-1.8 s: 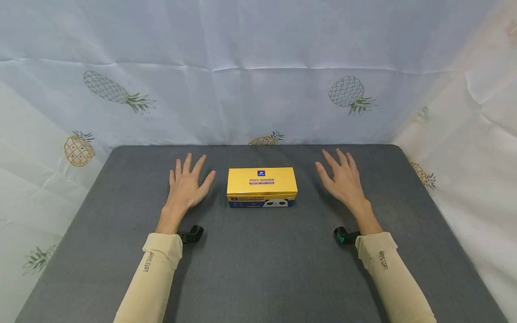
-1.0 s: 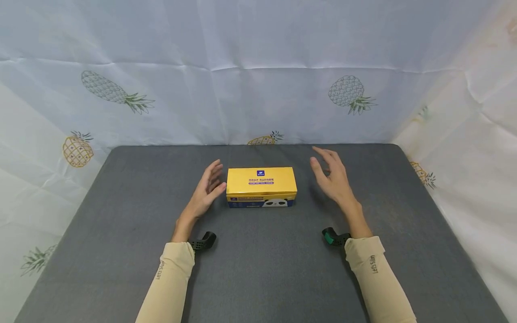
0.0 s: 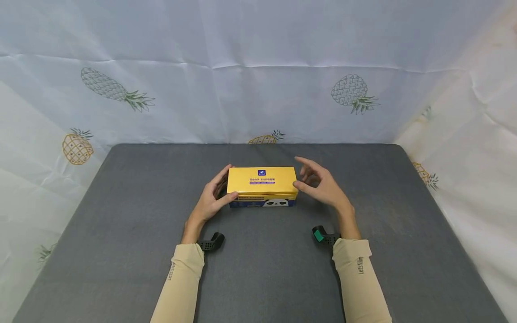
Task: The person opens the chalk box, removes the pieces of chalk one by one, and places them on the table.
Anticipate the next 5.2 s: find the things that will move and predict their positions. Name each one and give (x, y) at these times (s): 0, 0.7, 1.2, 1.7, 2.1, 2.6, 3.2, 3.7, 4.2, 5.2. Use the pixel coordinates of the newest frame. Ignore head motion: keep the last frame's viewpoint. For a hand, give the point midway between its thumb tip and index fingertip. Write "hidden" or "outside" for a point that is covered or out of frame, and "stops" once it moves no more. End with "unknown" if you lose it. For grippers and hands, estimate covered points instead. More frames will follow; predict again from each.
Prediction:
right hand: (295, 172) (289, 181) (286, 182) (289, 172) (294, 170) (292, 172) (290, 147) (290, 140) (286, 170) (287, 178)

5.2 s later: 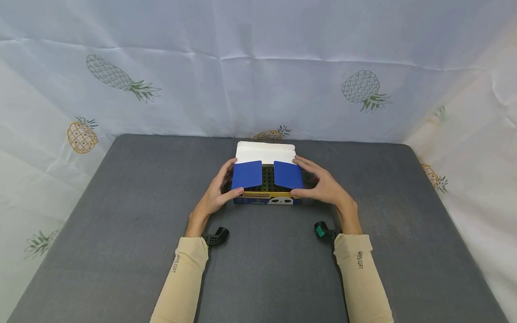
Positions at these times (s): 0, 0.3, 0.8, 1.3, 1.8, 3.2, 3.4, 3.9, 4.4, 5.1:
left hand: (239, 173) (239, 172) (257, 163) (254, 165) (222, 163) (243, 174) stops

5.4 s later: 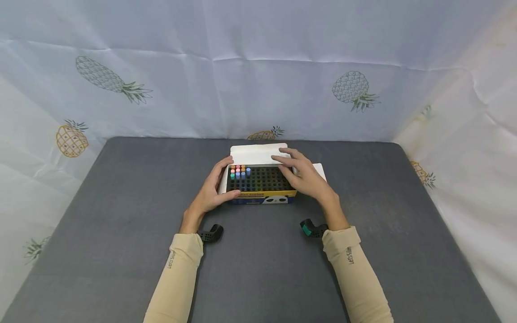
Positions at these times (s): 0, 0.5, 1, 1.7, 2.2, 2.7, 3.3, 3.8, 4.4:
blue chalk stick: (249, 172) (249, 172) (249, 172) (248, 172) (249, 168) (248, 164) (262, 162) (298, 188) (325, 218)
right hand: (277, 162) (273, 160) (256, 165) (247, 173) (248, 165) (247, 159) (262, 158) (302, 184) (327, 210)

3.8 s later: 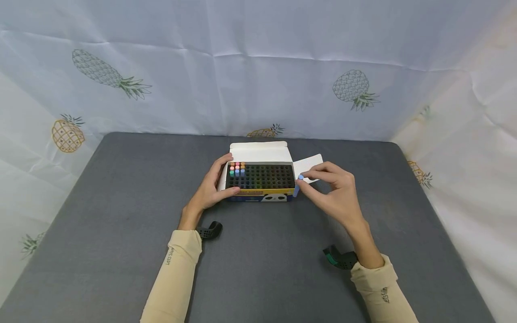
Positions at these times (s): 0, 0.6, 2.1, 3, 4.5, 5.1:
yellow and blue chalk box: (261, 181) (261, 182) (260, 182) (261, 182) (261, 180) (252, 197)
blue chalk stick: (298, 187) (324, 217) (324, 220) (314, 227) stops
blue chalk stick: (242, 173) (242, 173) (242, 173) (242, 173) (242, 171) (233, 183)
left hand: (235, 173) (235, 173) (234, 173) (234, 173) (234, 172) (225, 185)
right hand: (302, 183) (326, 209) (324, 209) (332, 185) (240, 172) (229, 183)

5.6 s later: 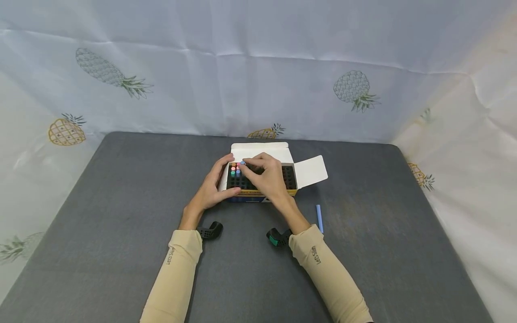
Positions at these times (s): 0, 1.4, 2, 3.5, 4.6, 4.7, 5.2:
blue chalk stick: (243, 168) (261, 169) (283, 187) (333, 218) stops
right hand: (240, 164) (260, 161) (283, 180) (333, 208) (329, 208) stops

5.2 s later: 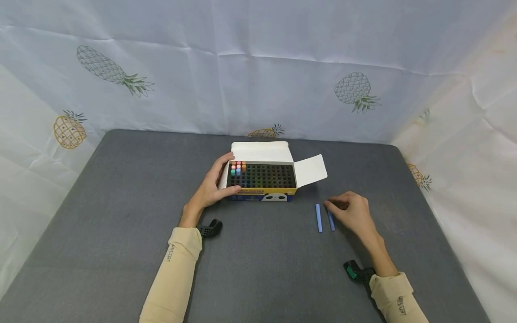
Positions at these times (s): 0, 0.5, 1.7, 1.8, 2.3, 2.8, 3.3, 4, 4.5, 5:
orange chalk stick: (244, 169) (244, 169) (244, 169) (244, 169) (244, 168) (244, 167) (243, 163) (246, 160) (254, 165) (270, 176)
right hand: (330, 204) (334, 177) (252, 162) (247, 163) (242, 168) (242, 167) (242, 161) (244, 152) (253, 158) (271, 169)

